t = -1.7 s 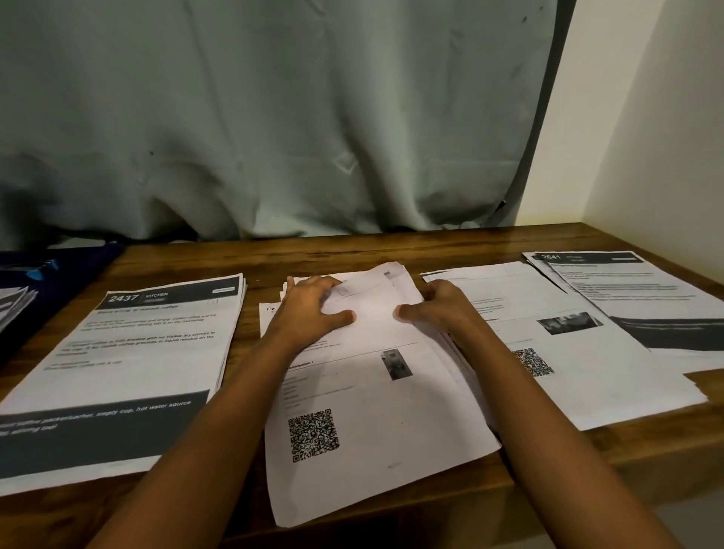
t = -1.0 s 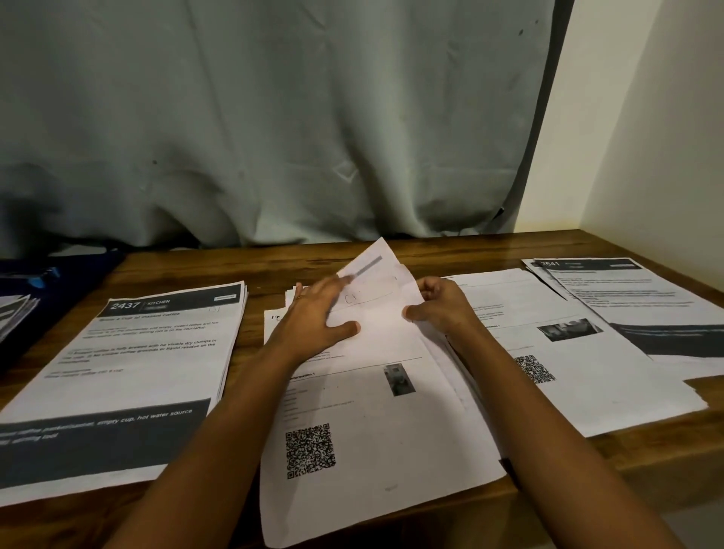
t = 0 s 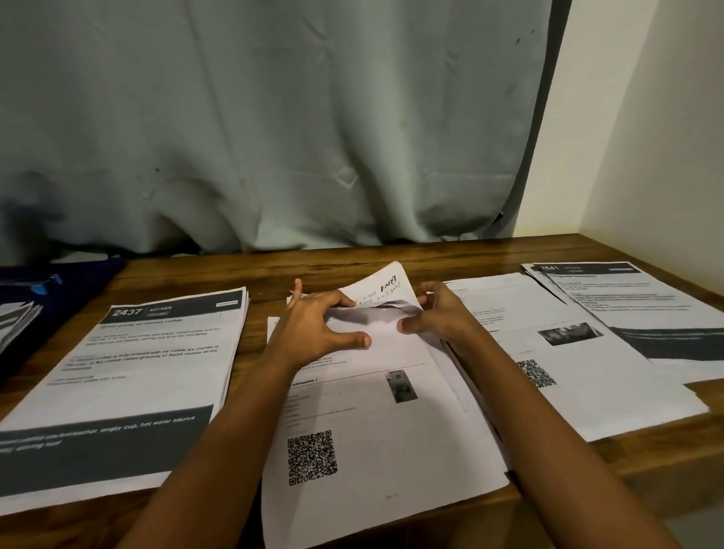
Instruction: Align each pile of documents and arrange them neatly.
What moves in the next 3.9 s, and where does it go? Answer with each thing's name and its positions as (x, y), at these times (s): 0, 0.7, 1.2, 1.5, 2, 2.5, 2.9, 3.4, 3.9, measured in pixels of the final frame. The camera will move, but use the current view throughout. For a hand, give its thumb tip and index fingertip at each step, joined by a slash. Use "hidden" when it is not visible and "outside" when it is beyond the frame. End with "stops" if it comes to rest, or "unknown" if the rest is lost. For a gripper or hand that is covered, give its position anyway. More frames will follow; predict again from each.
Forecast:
paper stack with QR code and small portrait photo: (371, 408) (371, 409) (372, 407) (372, 401) (375, 396) (379, 373) (367, 247) (354, 261) (354, 258)
left hand: (374, 333)/(356, 305) (373, 337)/(348, 269) (372, 322)/(339, 278) (342, 318)/(290, 289) (350, 341)/(284, 319) (319, 346)/(313, 338) (295, 197)/(286, 187) (278, 175)/(264, 170) (275, 145)/(272, 147)
right hand: (395, 327)/(412, 291) (405, 332)/(402, 310) (402, 320)/(413, 296) (408, 318)/(419, 306) (402, 343)/(423, 314) (409, 331)/(430, 318) (427, 219)/(432, 203) (429, 177)/(441, 162) (438, 159)/(434, 156)

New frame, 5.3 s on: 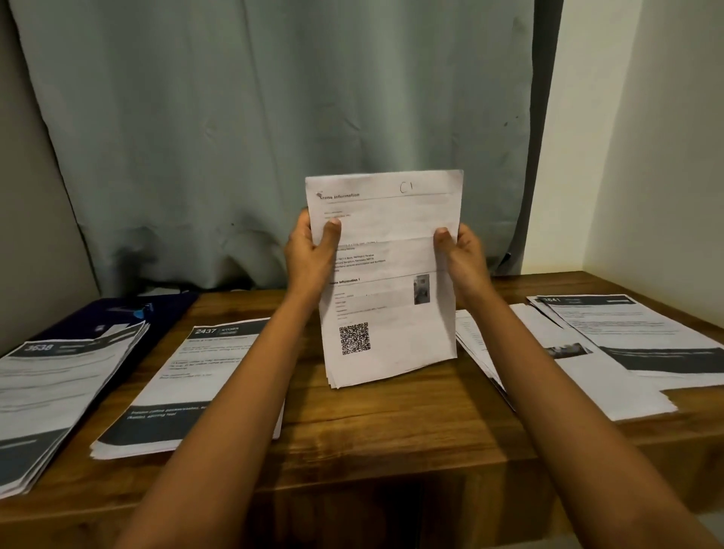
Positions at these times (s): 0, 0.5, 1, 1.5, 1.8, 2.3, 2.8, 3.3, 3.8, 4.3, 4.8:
paper stack with QR code and small portrait photo: (387, 277) (390, 274) (388, 351) (393, 372) stops
left hand: (338, 217)/(331, 212) (347, 270)/(345, 265) (341, 347)/(341, 341) (346, 425)/(343, 379) (350, 434)/(338, 393) (342, 443)/(340, 414) (334, 441)/(337, 406) (346, 443)/(345, 427) (354, 440)/(361, 423) (370, 446)/(364, 392) (362, 439)/(364, 410)
right hand: (437, 226)/(432, 222) (443, 229)/(439, 224) (435, 338)/(437, 335) (449, 365)/(454, 358) (431, 357)/(443, 332) (344, 445)/(330, 411) (348, 441)/(335, 410) (363, 447)/(353, 406) (373, 442)/(360, 416) (481, 431)/(470, 383) (486, 424)/(472, 404)

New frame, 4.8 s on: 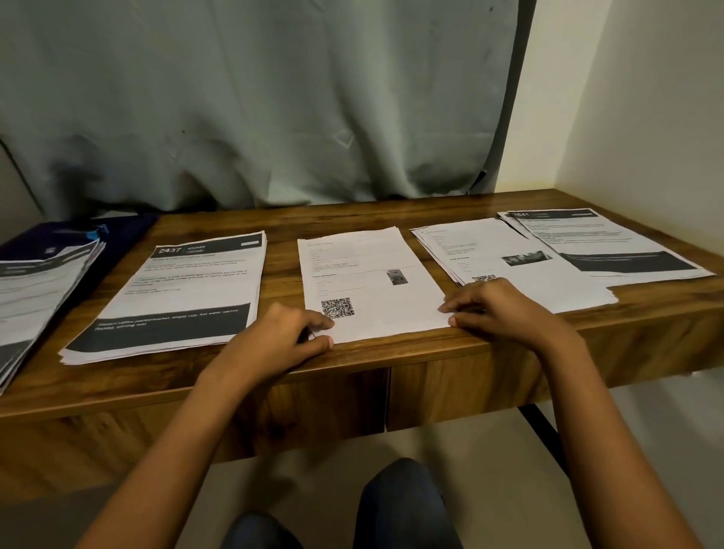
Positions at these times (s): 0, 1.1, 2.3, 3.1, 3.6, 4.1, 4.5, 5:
paper stack with QR code and small portrait photo: (365, 282) (372, 286) (349, 277) (422, 237) stops
paper stack with wide photo and 1345 sheet: (509, 263) (509, 263) (509, 263) (504, 266) (505, 263) (494, 251) (455, 273) (458, 274)
left hand: (334, 335)/(336, 312) (334, 333)/(332, 312) (305, 316)/(304, 321) (488, 271)/(458, 250) (479, 260)/(471, 251) (467, 260)/(455, 244) (415, 269)/(412, 253) (415, 257)/(394, 245)
right hand: (450, 319)/(438, 304) (430, 305)/(440, 296) (411, 318)/(416, 293) (542, 257)/(556, 261) (531, 269)/(550, 264) (533, 260)/(551, 253) (495, 266)/(511, 280) (494, 288)/(520, 277)

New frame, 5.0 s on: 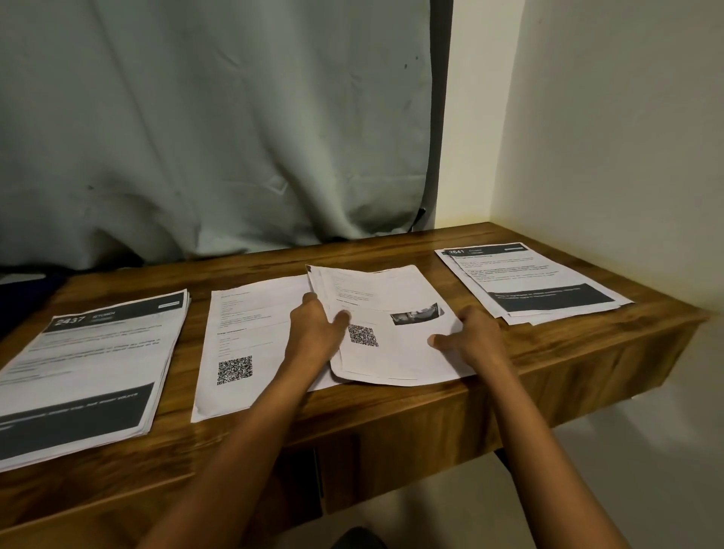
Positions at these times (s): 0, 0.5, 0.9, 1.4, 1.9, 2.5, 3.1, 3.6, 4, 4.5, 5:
paper stack with wide photo and 1345 sheet: (390, 325) (410, 314) (393, 311) (358, 339) (356, 351) (356, 354) (341, 356) (349, 356) (353, 354) (344, 348) (338, 350)
left hand: (343, 311)/(322, 299) (349, 317)/(329, 294) (325, 273)/(304, 284) (292, 324)/(260, 293) (300, 339)/(265, 299) (301, 340)/(260, 299) (282, 334)/(260, 309) (289, 336)/(264, 312) (294, 336)/(266, 313) (283, 330)/(254, 310) (271, 328)/(250, 309)
right hand: (428, 337)/(454, 321) (475, 298)/(487, 290) (443, 302)/(450, 298) (420, 327)/(433, 339) (419, 315)/(411, 319) (426, 312)/(421, 310) (419, 317)/(411, 309) (425, 318)/(429, 299) (417, 307)/(427, 309) (434, 295)/(444, 304) (390, 299)/(404, 307)

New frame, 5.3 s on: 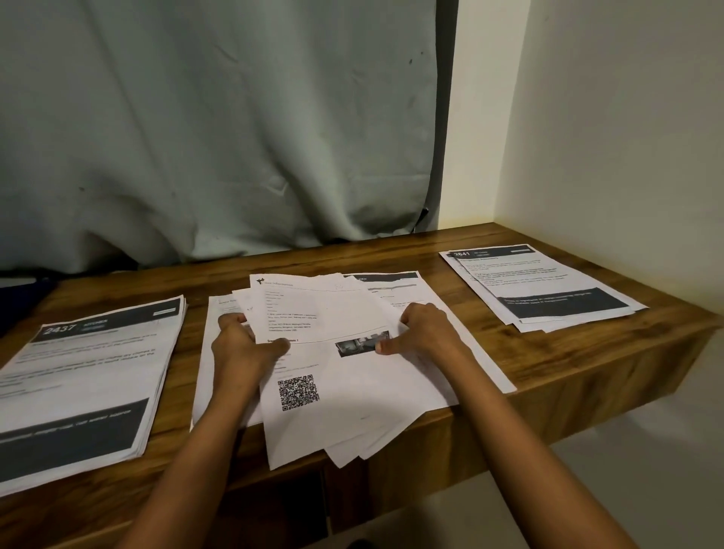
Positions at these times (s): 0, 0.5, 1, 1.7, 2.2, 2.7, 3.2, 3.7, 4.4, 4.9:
paper stack with wide photo and 1345 sheet: (345, 362) (352, 356) (398, 344) (418, 357) (417, 361) (407, 365) (402, 366) (401, 359) (398, 351) (404, 357)
left hand: (287, 343)/(251, 321) (277, 328)/(254, 314) (315, 312)/(293, 293) (324, 319)/(297, 306) (339, 319)/(295, 290) (356, 321)/(308, 278) (344, 318)/(310, 276) (343, 320)/(310, 277) (339, 312)/(302, 284) (333, 310)/(332, 294)
right hand: (372, 348)/(402, 323) (401, 332)/(413, 323) (467, 311)/(476, 307) (503, 339)/(503, 325) (448, 282)/(459, 276) (397, 288)/(413, 278) (402, 294)/(416, 284) (413, 251)/(419, 253) (418, 227)/(428, 224) (456, 294)/(475, 276)

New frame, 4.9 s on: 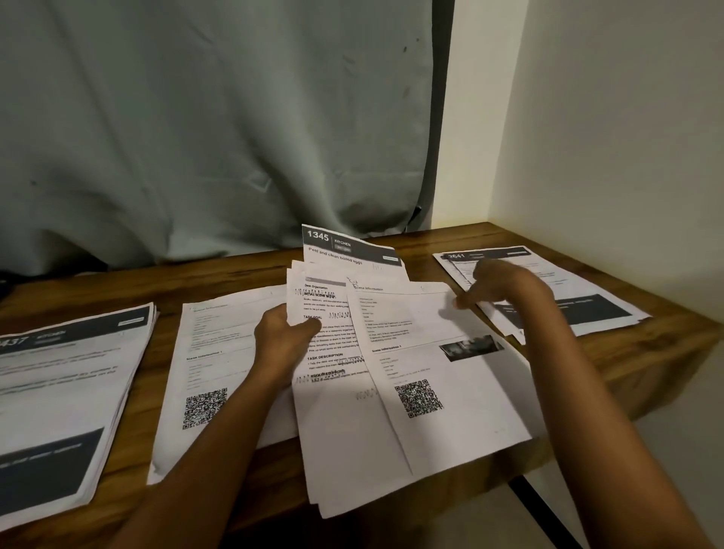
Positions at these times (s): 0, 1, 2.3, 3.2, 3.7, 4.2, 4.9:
paper stack with wide photo and 1345 sheet: (396, 374) (265, 303) (413, 361) (413, 357) (416, 241) (401, 238) (405, 233)
left hand: (319, 321)/(317, 304) (186, 261)/(181, 240) (370, 326)/(307, 295) (385, 329)/(347, 296) (359, 220)/(354, 218) (351, 191)/(328, 183) (345, 233)/(337, 229)
right hand: (452, 303)/(472, 283) (404, 328)/(432, 324) (458, 325)/(467, 312) (451, 325)/(466, 314) (472, 231)/(472, 222) (454, 215)/(462, 206) (461, 234)/(462, 218)

